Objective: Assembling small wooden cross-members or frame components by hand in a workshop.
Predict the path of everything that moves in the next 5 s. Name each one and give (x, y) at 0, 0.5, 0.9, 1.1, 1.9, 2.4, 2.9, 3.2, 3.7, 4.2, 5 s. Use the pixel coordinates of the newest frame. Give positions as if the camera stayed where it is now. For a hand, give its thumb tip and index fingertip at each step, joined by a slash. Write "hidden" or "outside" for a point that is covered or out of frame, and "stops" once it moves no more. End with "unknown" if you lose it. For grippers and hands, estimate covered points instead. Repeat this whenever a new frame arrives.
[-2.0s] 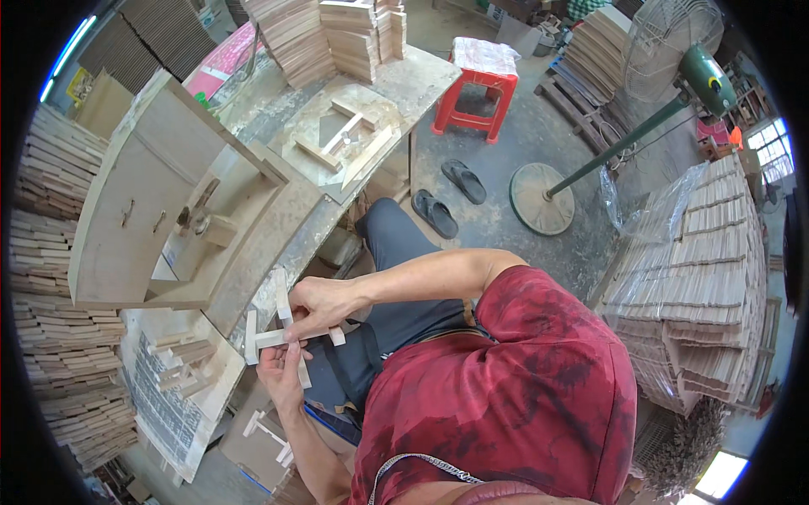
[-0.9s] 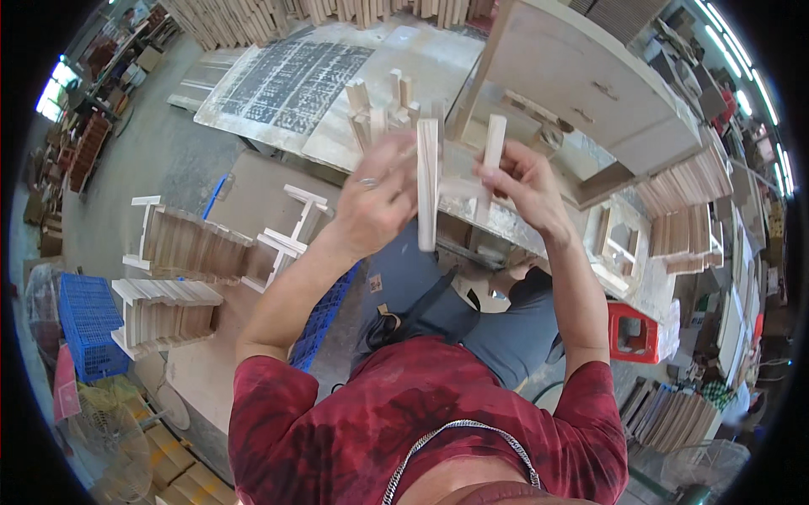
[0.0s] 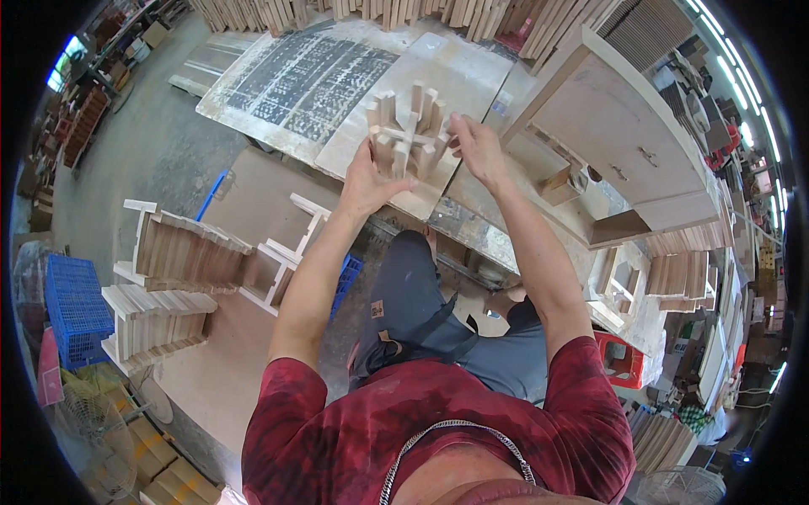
notched wooden H-frame: (619, 283) (619, 283) (605, 273) (615, 284) (584, 300) (487, 307) (509, 306) (510, 299) (514, 307) (511, 314) (514, 315)
pale wooden H-frame: (272, 278) (275, 273) (278, 269) (280, 268) (256, 222) (507, 316) (515, 311) (512, 300) (517, 311) (517, 318) (521, 316)
left hand: (409, 174)/(380, 137) (379, 163)/(359, 140) (300, 211)/(275, 195) (291, 250)/(269, 239) (268, 231)/(264, 231) (482, 335)/(480, 319) (500, 320)/(494, 316) (499, 305)/(494, 303) (504, 319)/(501, 307) (504, 324)/(505, 308) (510, 321)/(516, 301)
right hand: (451, 117)/(447, 136) (466, 196)/(471, 193) (618, 294)/(622, 287) (621, 302)/(623, 293) (582, 321)/(575, 318) (499, 326)/(496, 315) (514, 330)/(508, 319) (518, 320)/(511, 311) (520, 332)/(515, 319) (515, 337)/(513, 322) (518, 317)/(515, 311)

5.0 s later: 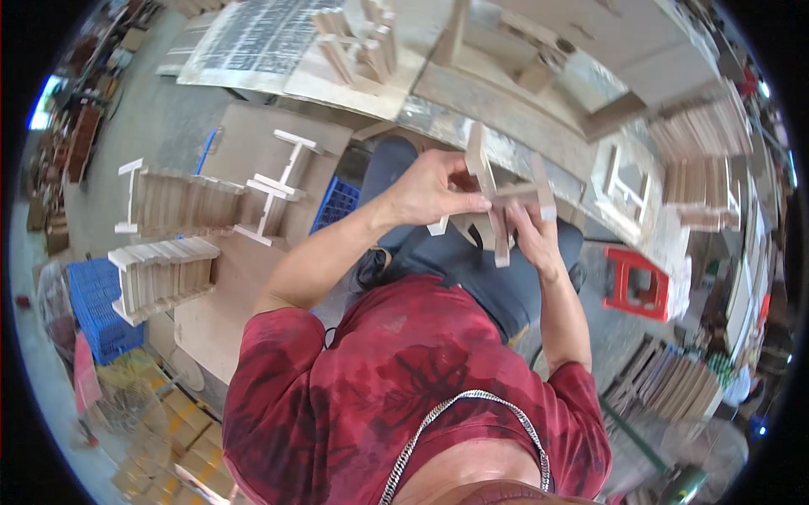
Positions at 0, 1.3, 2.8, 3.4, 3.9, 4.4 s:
notched wooden H-frame: (490, 199) (338, 7) (360, 33) stops
pale wooden H-frame: (498, 199) (339, 3) (360, 33) stops
notched wooden H-frame: (627, 188) (627, 188) (627, 188) (628, 182) (635, 187) (653, 180)
pale wooden H-frame: (265, 212) (265, 212) hidden (262, 206) (266, 196) (228, 157)
left hand: (484, 205)/(490, 183) (360, 71)/(332, 55) (313, 111)/(282, 99) (270, 198)/(256, 196) (281, 179)/(273, 172) (237, 157)/(237, 155)
right hand: (498, 204)/(495, 199) outside (644, 216)/(646, 206) (643, 203)/(645, 196) (640, 195)/(638, 197) (657, 191)/(647, 190)

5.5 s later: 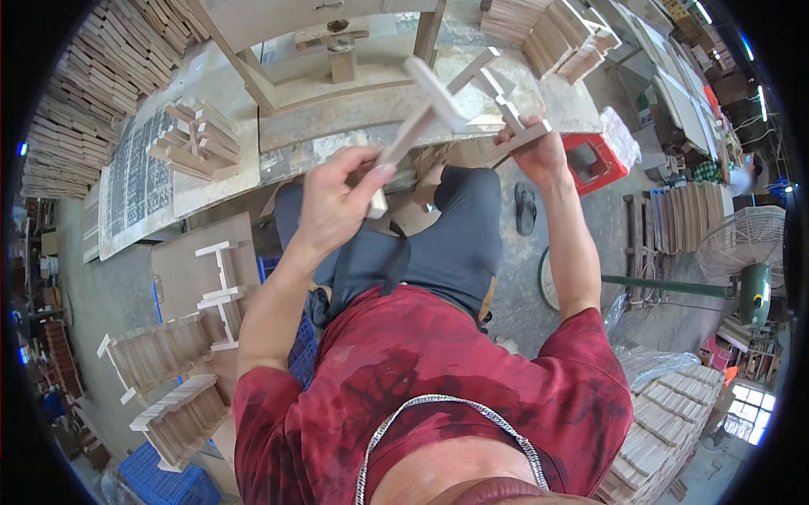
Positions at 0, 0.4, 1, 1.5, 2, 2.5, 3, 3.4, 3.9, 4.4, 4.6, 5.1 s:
notched wooden H-frame: (502, 101) (425, 151) (370, 154) (358, 171) (337, 171) (261, 177) (167, 101) (181, 105) (185, 96) (204, 106) (206, 108) (209, 124)
pale wooden H-frame: (407, 136) (433, 151) (372, 154) (373, 163) (325, 169) (250, 180) (161, 106) (174, 108) (178, 100) (197, 110) (200, 111) (203, 127)
left hand: (387, 172)/(385, 161) (410, 180)/(405, 163) (363, 170)/(364, 159) (363, 178)/(353, 155) (317, 184)/(311, 173) (203, 247)/(179, 253) (194, 194)/(177, 198) (220, 157)/(187, 162) (220, 156)/(185, 159) (220, 158)/(188, 158) (222, 158)/(189, 158) (230, 148)/(187, 163)
right hand: (523, 117)/(510, 117) (450, 163)/(441, 156) (401, 171)/(394, 162) (374, 172)/(373, 165) (389, 151)/(376, 122) (302, 171)/(286, 154) (175, 75)/(178, 72) (181, 80)/(184, 78) (189, 76)/(191, 75) (204, 84)/(217, 83) (206, 90)/(222, 84) (202, 88)/(215, 84)

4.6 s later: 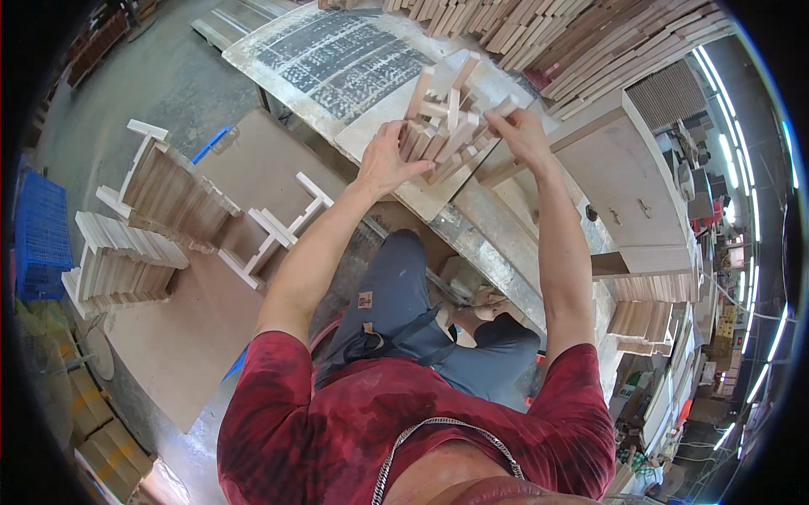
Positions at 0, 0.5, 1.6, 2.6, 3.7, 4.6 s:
notched wooden H-frame: (455, 114) (444, 127) hidden hidden hidden hidden
pale wooden H-frame: (455, 114) (444, 127) hidden hidden hidden hidden
nested stack of wooden cross frames: (437, 139) (438, 135) (442, 130) (443, 133) (459, 135) (480, 134)
left hand: (428, 167)/(404, 125) (445, 173)/(400, 128) (421, 171)/(396, 130) (420, 173)/(399, 137) (420, 166)/(403, 127) (360, 134)/(342, 100)
right hand: (484, 115)/(488, 121) (486, 111)/(488, 118) (433, 174)/(467, 147) (456, 130)/(452, 125) (499, 257)/(495, 264) (576, 364)/(567, 364)

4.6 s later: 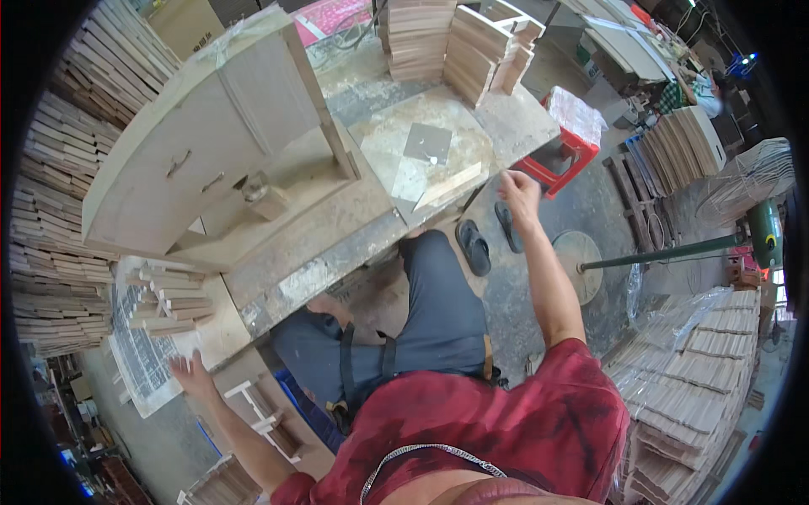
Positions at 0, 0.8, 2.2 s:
notched wooden H-frame: (521, 23) (528, 23) (335, 265)
left hand: (193, 348)/(170, 352) (224, 361)/(202, 355) (322, 293)/(322, 288)
right hand: (508, 167)/(503, 176) (559, 39)/(554, 31) (440, 182)/(431, 163)

